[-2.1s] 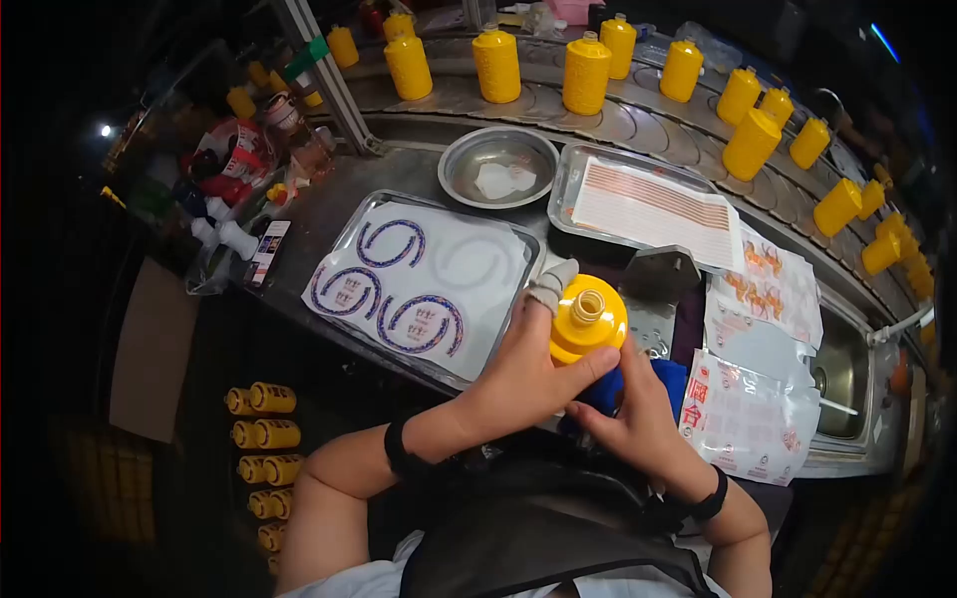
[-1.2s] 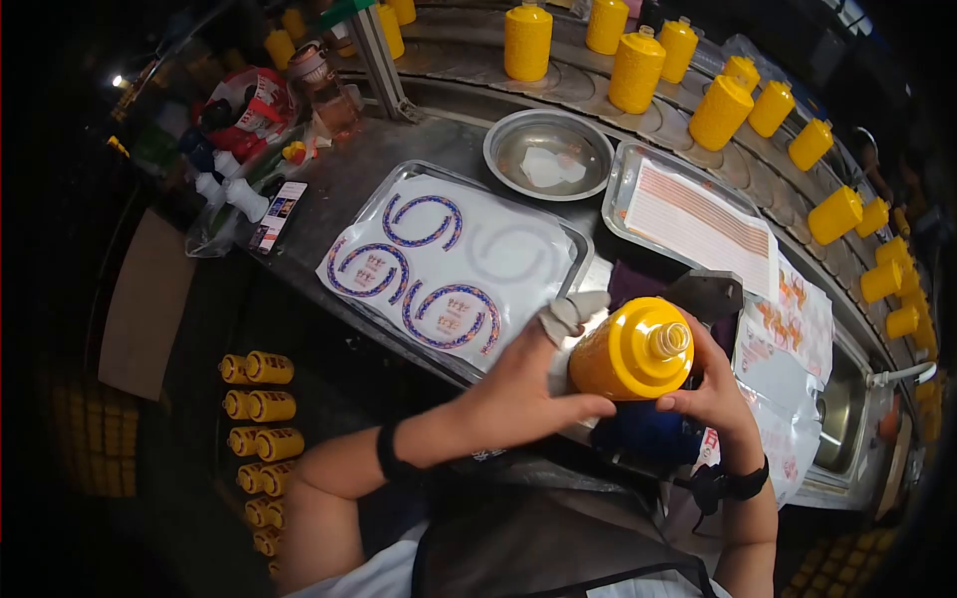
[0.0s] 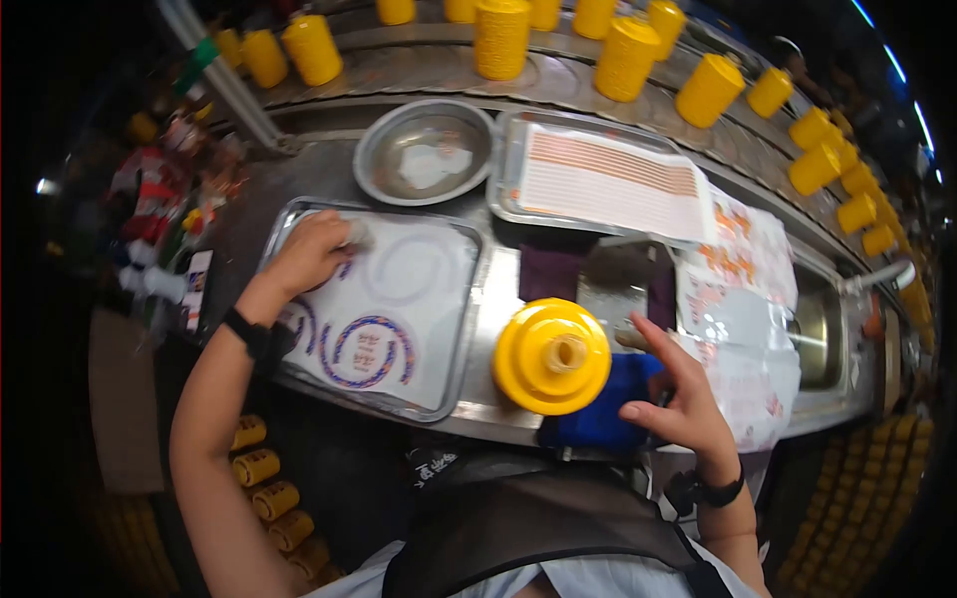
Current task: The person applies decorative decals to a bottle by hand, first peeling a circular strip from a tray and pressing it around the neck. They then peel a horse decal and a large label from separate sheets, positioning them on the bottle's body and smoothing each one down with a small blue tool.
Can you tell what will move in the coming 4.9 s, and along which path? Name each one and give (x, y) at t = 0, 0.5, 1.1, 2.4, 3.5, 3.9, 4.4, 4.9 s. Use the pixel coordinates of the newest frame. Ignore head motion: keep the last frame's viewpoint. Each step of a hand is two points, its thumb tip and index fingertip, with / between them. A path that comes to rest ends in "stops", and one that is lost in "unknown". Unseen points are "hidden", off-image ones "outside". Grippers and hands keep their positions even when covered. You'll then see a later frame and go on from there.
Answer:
curved blue patterned decal strip: (345, 268) (345, 268) (345, 268) (336, 253) outside (633, 499) (585, 411) (564, 400)
small dark blue scraper tool: hidden hidden hidden hidden hidden hidden (672, 446) (648, 412)
left hand: (347, 258)/(359, 242) (343, 264)/(369, 248) (340, 263)/(361, 240) (332, 240)/(360, 230) outside/(708, 506) (554, 473)/(535, 390) (528, 411)/(488, 342) (517, 388)/(471, 309)
right hand: (619, 418)/(638, 314) (619, 437)/(640, 342) (617, 437)/(634, 349) (613, 430)/(634, 348) (537, 466)/(567, 471) (657, 495)/(640, 495) (622, 399)/(630, 384) (628, 357)/(619, 293)

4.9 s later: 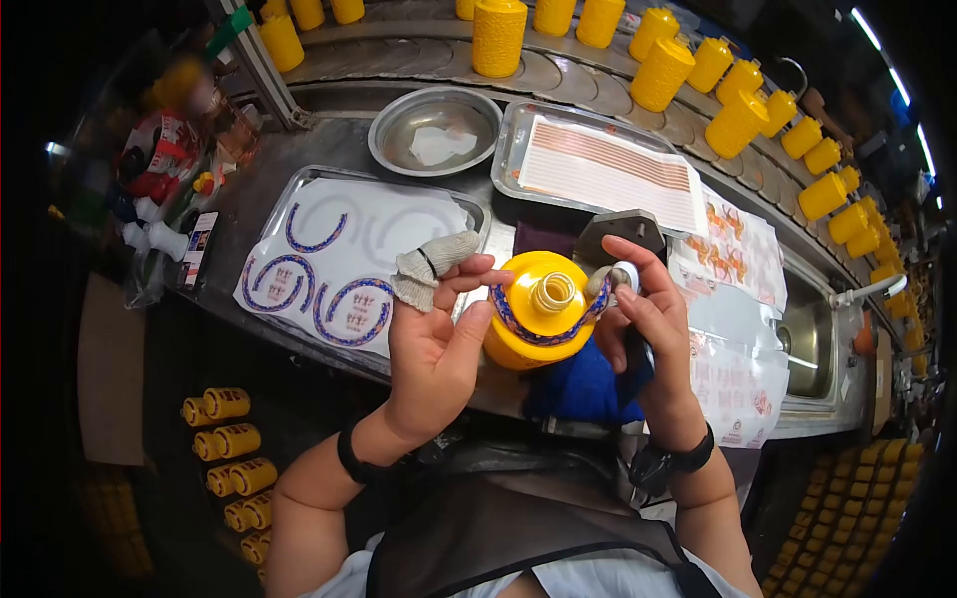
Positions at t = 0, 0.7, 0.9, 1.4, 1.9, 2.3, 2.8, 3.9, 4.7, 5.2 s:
curved blue patterned decal strip: (550, 339) (547, 337) (546, 341) (544, 339) (529, 335) (529, 332) (541, 338) (527, 331) (536, 337) (544, 343)
left hand: (504, 325)/(466, 241) (520, 334)/(474, 238) (528, 340)/(491, 241) (500, 315)/(481, 240) (492, 296)/(480, 239) (496, 290)/(485, 237) unknown
right hand: (614, 301)/(607, 248) (565, 336)/(614, 236) (566, 337)/(612, 235) (564, 339)/(613, 236) (550, 341)/(609, 238) (550, 341)/(610, 237) (545, 342)/(609, 239) (545, 337)/(608, 233) (586, 316)/(604, 232) (601, 316)/(608, 237)

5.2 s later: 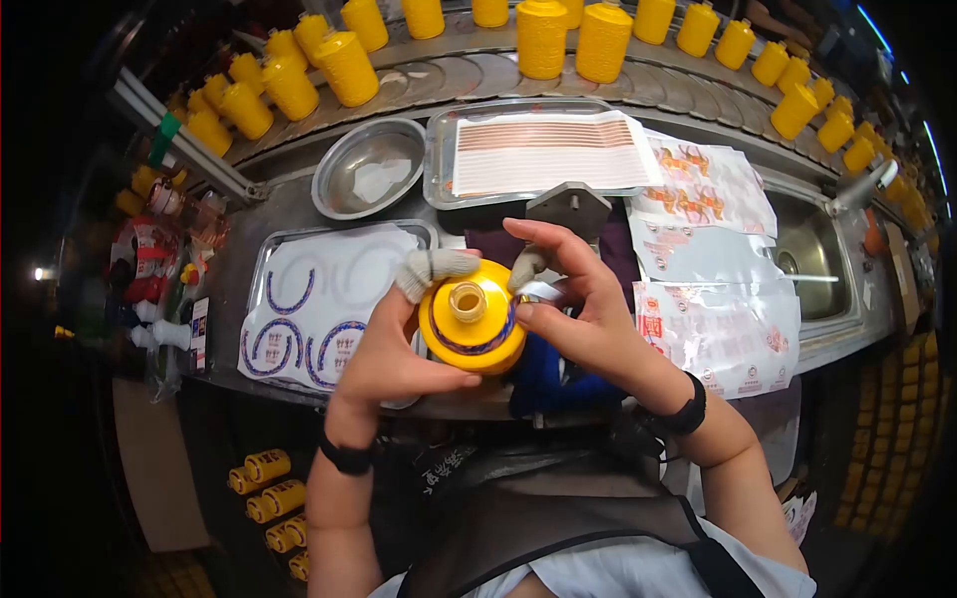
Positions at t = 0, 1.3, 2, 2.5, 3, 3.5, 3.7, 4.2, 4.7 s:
yellow embossed bottle: (473, 317) (466, 325) (458, 330) stops
curved blue patterned decal strip: (476, 350) (470, 364) (461, 370) (463, 370) stops
left hand: (482, 382)/(469, 263) (489, 388)/(462, 280) (436, 361)/(439, 287) (494, 392)/(443, 289) (432, 362)/(424, 287) (434, 361)/(425, 288) (434, 361)/(423, 290) (446, 368)/(425, 287) (444, 366)/(428, 287)
right hand: (529, 309)/(512, 228) (511, 317)/(500, 234) (497, 367)/(496, 254) (505, 349)/(500, 254) (489, 365)/(495, 267) (495, 356)/(493, 267) (495, 351)/(493, 266) (498, 338)/(492, 265) (504, 329)/(492, 268)

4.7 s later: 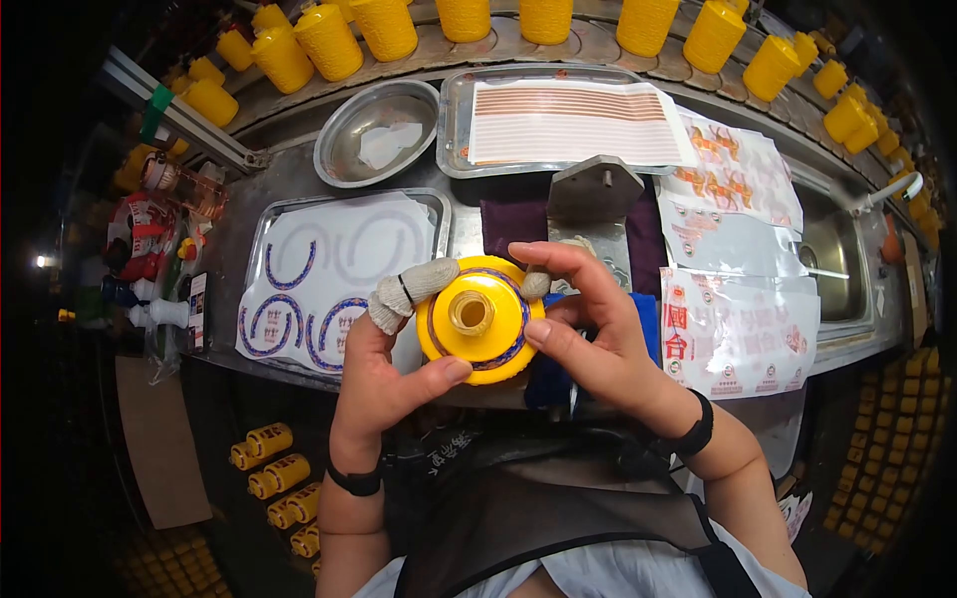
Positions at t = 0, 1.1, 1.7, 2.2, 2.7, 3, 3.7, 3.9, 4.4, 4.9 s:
yellow embossed bottle: (478, 320) (479, 321) (479, 326) (472, 329) (492, 313) (476, 318) (468, 329) (453, 332) (467, 329) (491, 322)
curved blue patterned decal strip: (486, 363) (481, 366) (484, 370) (478, 365) (508, 348) (483, 352) (475, 363) (463, 358) (494, 357) (483, 336)
left hand: (462, 366)/(444, 273) (474, 378)/(443, 271) (500, 389)/(458, 274) (500, 387)/(454, 273) (514, 354)/(445, 277) (516, 368)/(442, 279) (483, 403)/(423, 286) (494, 392)/(405, 287) (505, 391)/(442, 272) (525, 384)/(442, 274)
right hand: (532, 326)/(521, 254) (554, 386)/(529, 362) (558, 364)/(534, 333) (554, 385)/(516, 372) (512, 408)/(447, 371) (546, 393)/(548, 331) (519, 394)/(481, 272) (509, 400)/(457, 278) (485, 386)/(421, 362) (544, 417)/(457, 389)

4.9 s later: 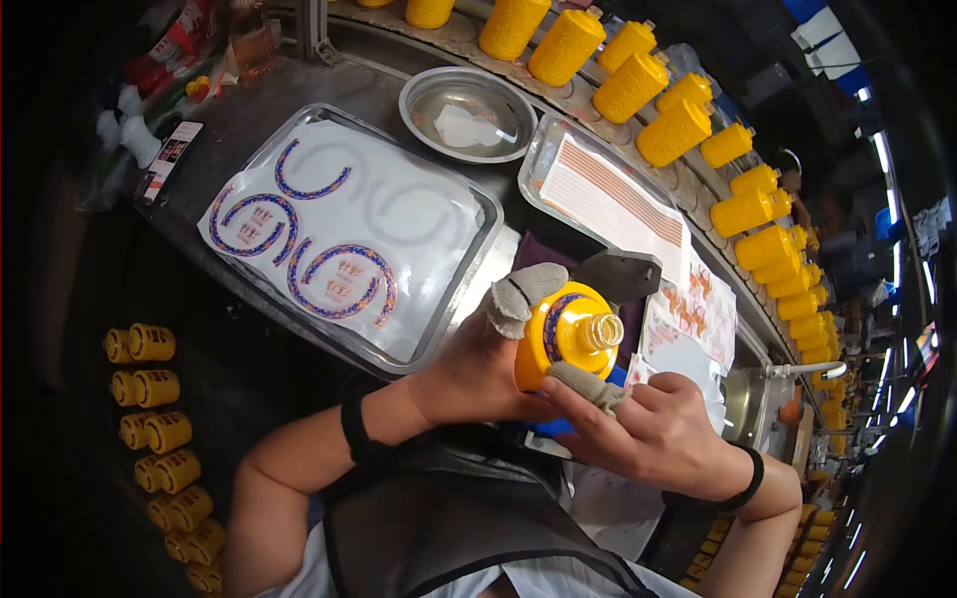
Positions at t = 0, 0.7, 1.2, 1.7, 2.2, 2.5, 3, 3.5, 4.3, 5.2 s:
curved blue patterned decal strip: (553, 348) (552, 342) (553, 369) (563, 379) (559, 378) (555, 372) (556, 367) (547, 350) (542, 346) (553, 364)
left hand: (558, 400)/(555, 283) (573, 387)/(560, 293) (567, 394)/(564, 298) (563, 403)/(565, 301) (553, 407)/(568, 332) (562, 400)/(552, 292) (562, 397)/(556, 289) (563, 398)/(544, 281) (561, 399)/(563, 294) (561, 393)/(563, 317)
right hand: (583, 430)/(553, 384) (575, 424)/(539, 374) (569, 433)/(593, 385) (581, 410)/(610, 305) (562, 406)/(619, 350) (619, 369)/(619, 320) (566, 322)/(539, 316) (603, 412)/(560, 395) (580, 426)/(546, 389) (570, 407)/(620, 356)

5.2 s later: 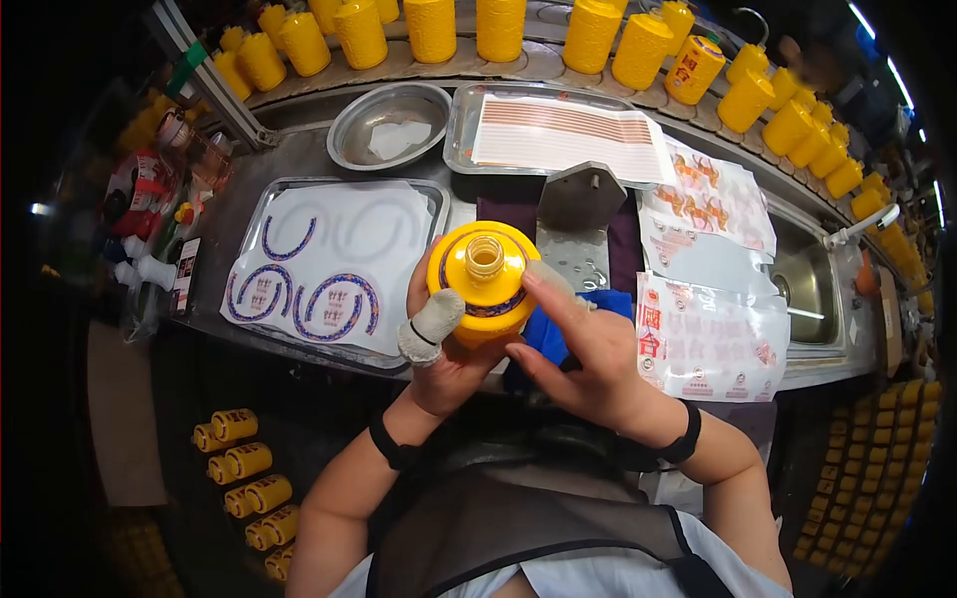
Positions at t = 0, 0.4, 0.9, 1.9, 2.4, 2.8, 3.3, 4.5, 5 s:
yellow embossed bottle: (483, 284) (478, 283) (486, 269) (603, 273) (608, 281) (608, 285) (603, 282) (601, 270) (604, 273)
curved blue patterned decal strip: (484, 311) (480, 306) (475, 230) (602, 207) (607, 214) (609, 219) (599, 218) (604, 197) hidden
orange horse decal: (704, 211) (704, 211) (704, 211) (704, 211) (704, 211) (718, 210) (741, 217) (769, 235) (616, 269)
small dark blue scraper tool: hidden hidden hidden hidden (747, 319) (747, 257) (768, 254) (796, 278) (679, 269)
left hand: (520, 339)/(463, 261) (518, 337)/(484, 272) (526, 302)/(458, 207) (616, 266)/(562, 206) (613, 298)/(560, 227) (616, 302)/(558, 232) (608, 298)/(556, 231) (599, 280)/(542, 208) (608, 252)/(557, 191)
right hand: (522, 350)/(528, 277) (502, 378)/(454, 337) (585, 370)/(596, 307) (612, 370)/(642, 279) (733, 275)/(734, 260) (731, 226)/(742, 224) (757, 221)/(768, 217) (775, 234)/(784, 234) (623, 239)/(634, 220)

